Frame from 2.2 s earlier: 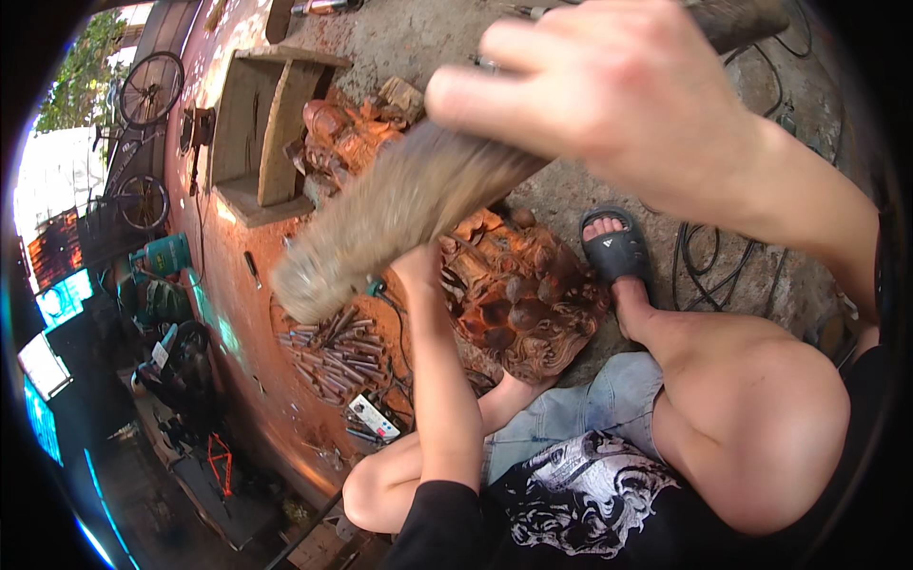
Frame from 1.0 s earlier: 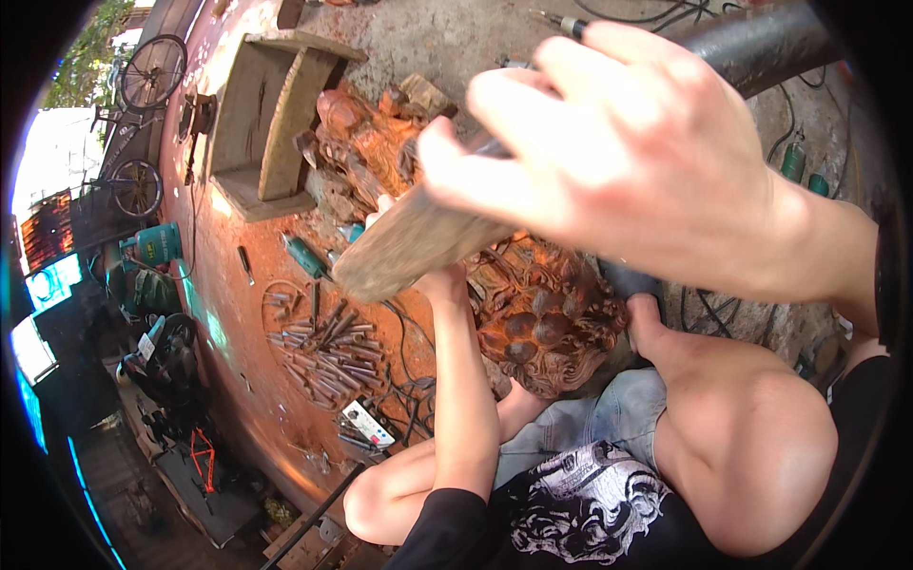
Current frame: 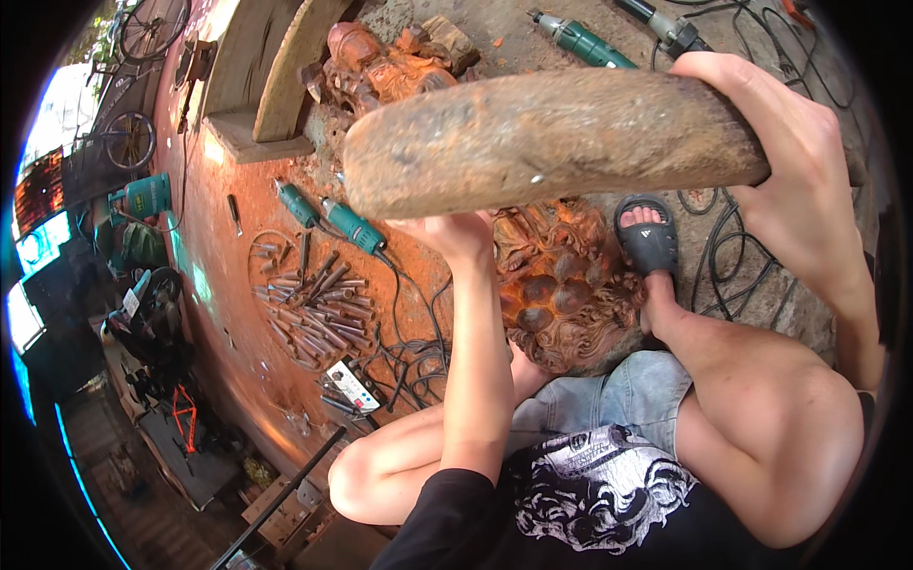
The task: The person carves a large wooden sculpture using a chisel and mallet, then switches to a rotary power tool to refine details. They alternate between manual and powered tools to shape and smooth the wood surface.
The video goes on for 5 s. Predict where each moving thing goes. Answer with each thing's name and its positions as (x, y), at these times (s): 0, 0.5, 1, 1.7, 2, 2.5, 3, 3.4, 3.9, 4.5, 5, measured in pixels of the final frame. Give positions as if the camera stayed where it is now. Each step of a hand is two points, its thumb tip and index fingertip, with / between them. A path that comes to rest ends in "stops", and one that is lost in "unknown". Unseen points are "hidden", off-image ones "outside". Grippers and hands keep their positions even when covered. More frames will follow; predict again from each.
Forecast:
long wooden club mallet: (585, 135) (528, 172) (682, 149) (680, 178) (676, 190) (642, 188) (631, 171) (613, 135) (601, 129) stops
flat chisel with wooden handle: hidden hidden hidden (415, 190) (223, 147) (323, 327) (318, 265) hidden hidden hidden hidden
bright teal rotary tool: (374, 185) (374, 185) (374, 185) (374, 185) (374, 185) (374, 185) (374, 185) (374, 185) (374, 185) (331, 295) (638, 349)
left hand: (411, 169)/(397, 147) (449, 164)/(442, 157) (432, 82)/(446, 124) (376, 150)/(417, 188) (220, 116)/(228, 130) (304, 316)/(296, 311) (329, 257)/(319, 252) (351, 317)/(347, 317) (356, 207)/(348, 207) (293, 277)/(324, 233) (628, 309)/(653, 295)
right hand: (720, 141)/(687, 63) (661, 84)/(591, 12) (735, 137)/(699, 59) (710, 253)/(712, 198) (685, 243)/(702, 206) (651, 238)/(662, 209) (648, 227)/(662, 188) (648, 171)/(633, 125) (776, 170)/(754, 131) (403, 379)/(385, 274) (636, 470)/(660, 337)

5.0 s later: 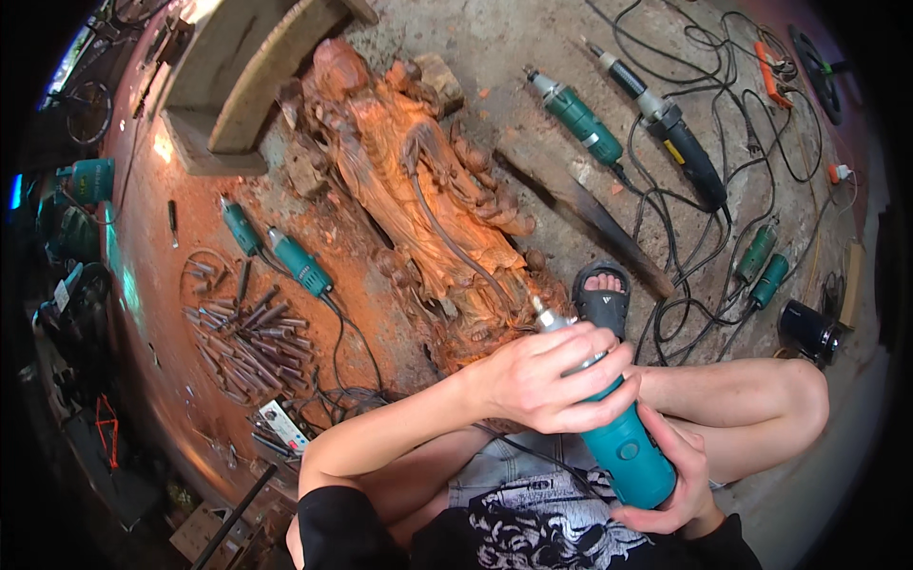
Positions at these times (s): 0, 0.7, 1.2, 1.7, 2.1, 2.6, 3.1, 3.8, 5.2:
bright teal rotary tool: (606, 416) (545, 364) (547, 352) (581, 372) (563, 358) (566, 357) (588, 367) (584, 353) (591, 347)
left hand: (602, 384)/(631, 376) (559, 322)/(563, 309) (553, 313)/(558, 293) (580, 333)/(588, 316) (565, 321)/(575, 301) (564, 313)/(570, 290) (580, 321)/(585, 296) (576, 313)/(578, 285) (583, 315)/(588, 290)
right hand: (611, 517)/(632, 408) (539, 437)/(537, 412) (539, 416)/(538, 385) (579, 427)/(576, 404) (572, 420)/(564, 400) (582, 410)/(572, 394) (619, 353)/(595, 372) (613, 376)/(574, 355) (609, 386)/(604, 360)

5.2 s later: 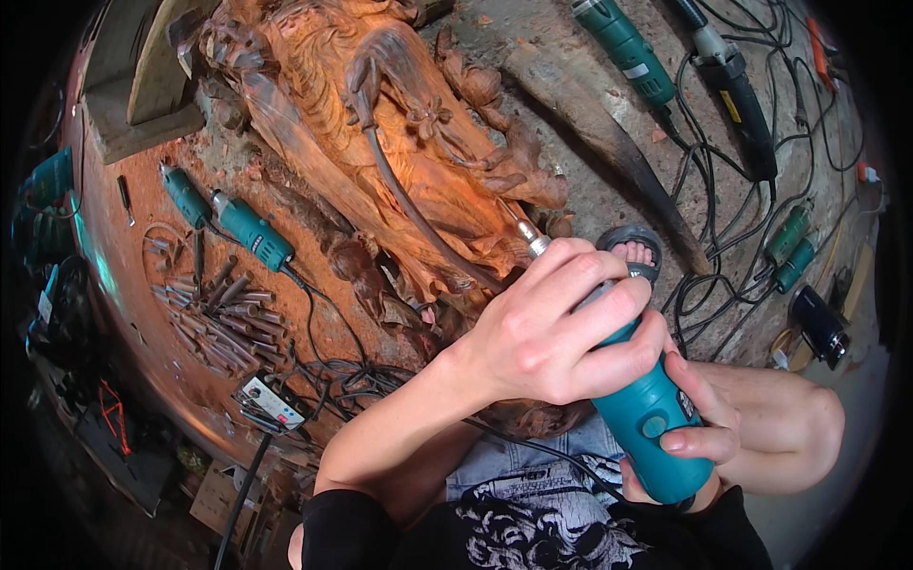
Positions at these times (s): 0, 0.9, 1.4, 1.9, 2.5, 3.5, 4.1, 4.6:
bright teal rotary tool: (628, 378) (673, 352) (641, 317) (636, 306) (637, 311) (643, 308) (642, 306) (631, 306)
left hand: (627, 342)/(643, 319) (671, 341)/(687, 318) (625, 327)/(649, 285) (603, 313)/(641, 269) (608, 345)/(643, 279) (617, 332)/(649, 269) (612, 330)/(651, 260) (607, 338)/(641, 267)
right hand: (647, 447)/(654, 437) (707, 392)/(725, 323) (642, 364)/(670, 294) (632, 351)/(661, 280) (636, 357)/(661, 288) (643, 350)/(668, 280) (641, 347)/(666, 276) (633, 348)/(658, 279)

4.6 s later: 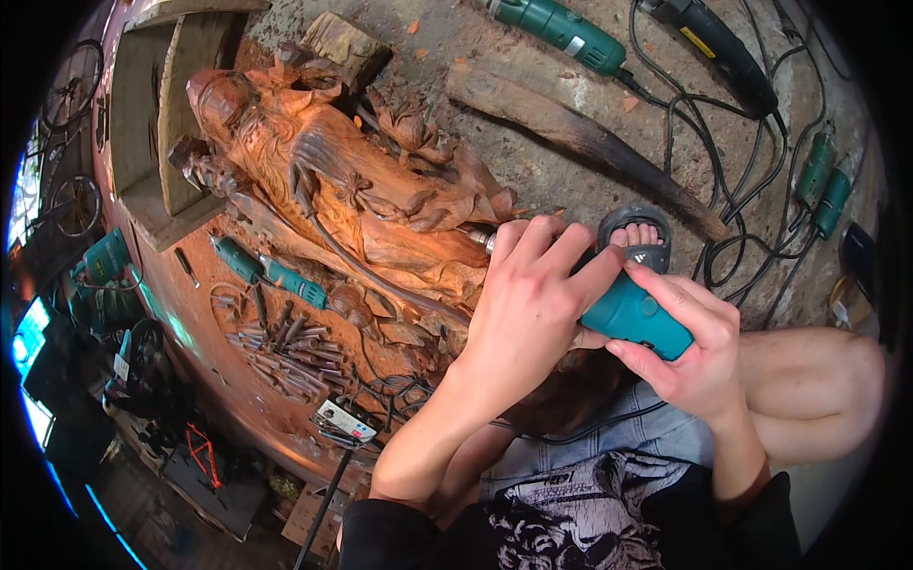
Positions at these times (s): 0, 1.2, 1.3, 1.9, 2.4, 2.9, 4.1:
long wooden club mallet: (588, 140) (588, 140) (588, 140) (588, 140) (588, 140) (588, 140) (602, 107)
bright teal rotary tool: (611, 299) (619, 316) (619, 314) (649, 360) (548, 508) (293, 338) (314, 255)
left hand: (597, 333)/(613, 257) (597, 354)/(624, 276) (597, 352)/(623, 274) (624, 354)/(654, 315) (524, 471)/(556, 460) (281, 317)/(285, 305) (304, 372)/(306, 376)
right hand: (619, 342)/(631, 267) (627, 361)/(644, 285) (626, 359)/(642, 283) (652, 419)/(676, 334) (643, 512)/(622, 471) (648, 260)/(645, 210) (627, 144)/(622, 102)

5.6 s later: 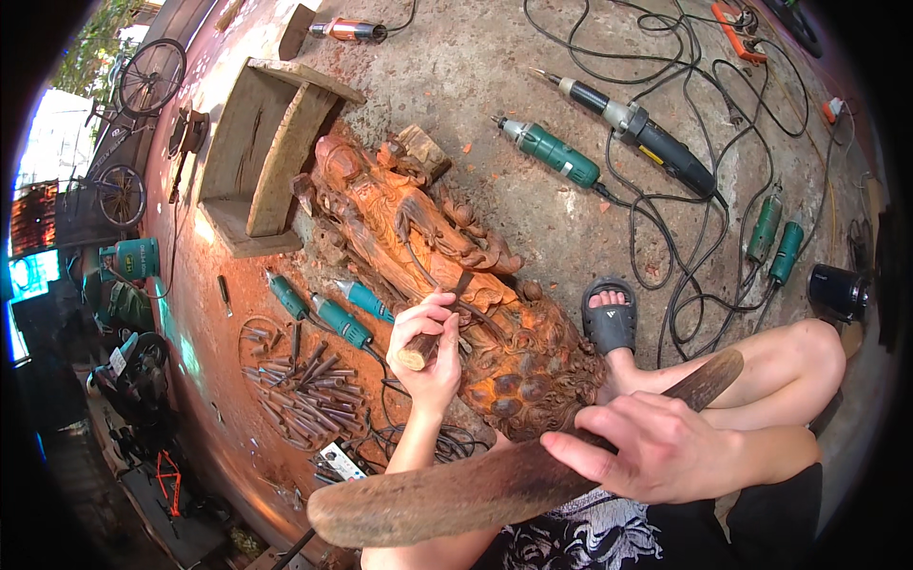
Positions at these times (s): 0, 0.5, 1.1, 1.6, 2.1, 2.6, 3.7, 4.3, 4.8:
long wooden club mallet: (535, 473) (547, 429) (568, 417) (568, 399) (690, 172) (640, 281) (634, 331) (662, 294) (648, 320)
flat chisel with wooden handle: (432, 328) (444, 326) (451, 331) (460, 330) (346, 347) (485, 337) (499, 323) (522, 337) (512, 327)
left hand: (460, 317)/(445, 327) (464, 312)/(453, 322) (472, 322)/(461, 331) (482, 312)/(476, 306) (350, 363)/(284, 325) (506, 339)/(501, 338) (521, 308)/(512, 328) (596, 365)/(553, 360) (558, 332)/(530, 349)
right hand: (591, 459)/(546, 437) (606, 421)/(562, 393) (632, 417)/(578, 396) (639, 387)/(594, 360) (766, 243)/(761, 169) (692, 316)/(684, 266) (672, 313)/(653, 291) (710, 332)/(707, 278) (709, 331)/(698, 287)

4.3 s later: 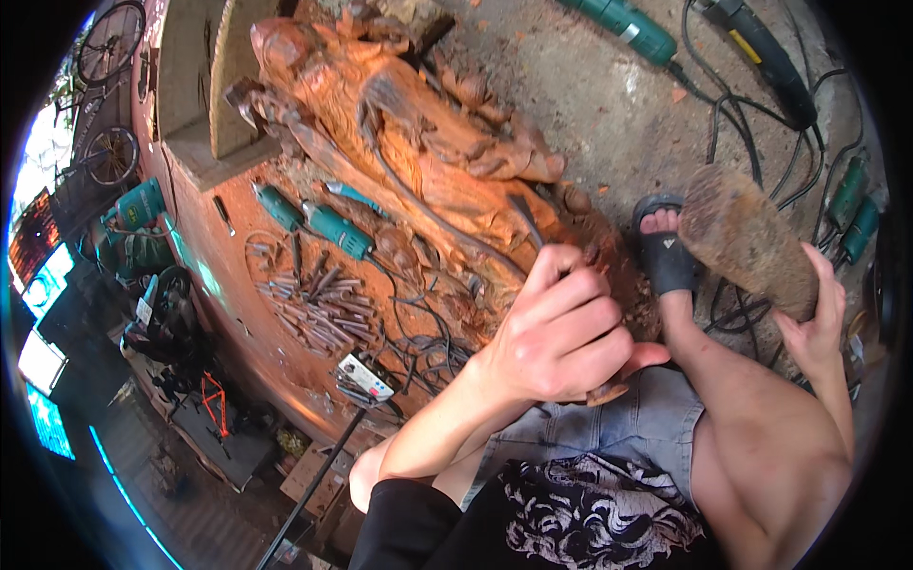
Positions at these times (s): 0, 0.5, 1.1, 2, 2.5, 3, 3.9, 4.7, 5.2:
long wooden club mallet: (749, 245) (738, 286) (773, 299) (743, 201) (713, 234) (690, 374) (674, 389) (684, 361) (724, 209)
flat chisel with wooden handle: (564, 292) (551, 272) (570, 339) (422, 311) (465, 294) (470, 274) (399, 295) (484, 251) hidden
left hand: (661, 352)/(606, 340) (618, 292)/(574, 314) (626, 351)/(579, 361) (460, 277)/(376, 303) (501, 257)/(475, 282) (510, 242)/(485, 268) (433, 278)/(340, 291) (516, 249)/(504, 246) (348, 281)/(338, 273)
right hand: (783, 305)/(800, 242) (787, 314)/(798, 263) (793, 292)/(821, 250) (755, 308)/(768, 238) (752, 314)/(760, 249) (746, 359)/(711, 370) (751, 360)/(728, 345) (757, 325)/(754, 301) (736, 269)/(749, 233)

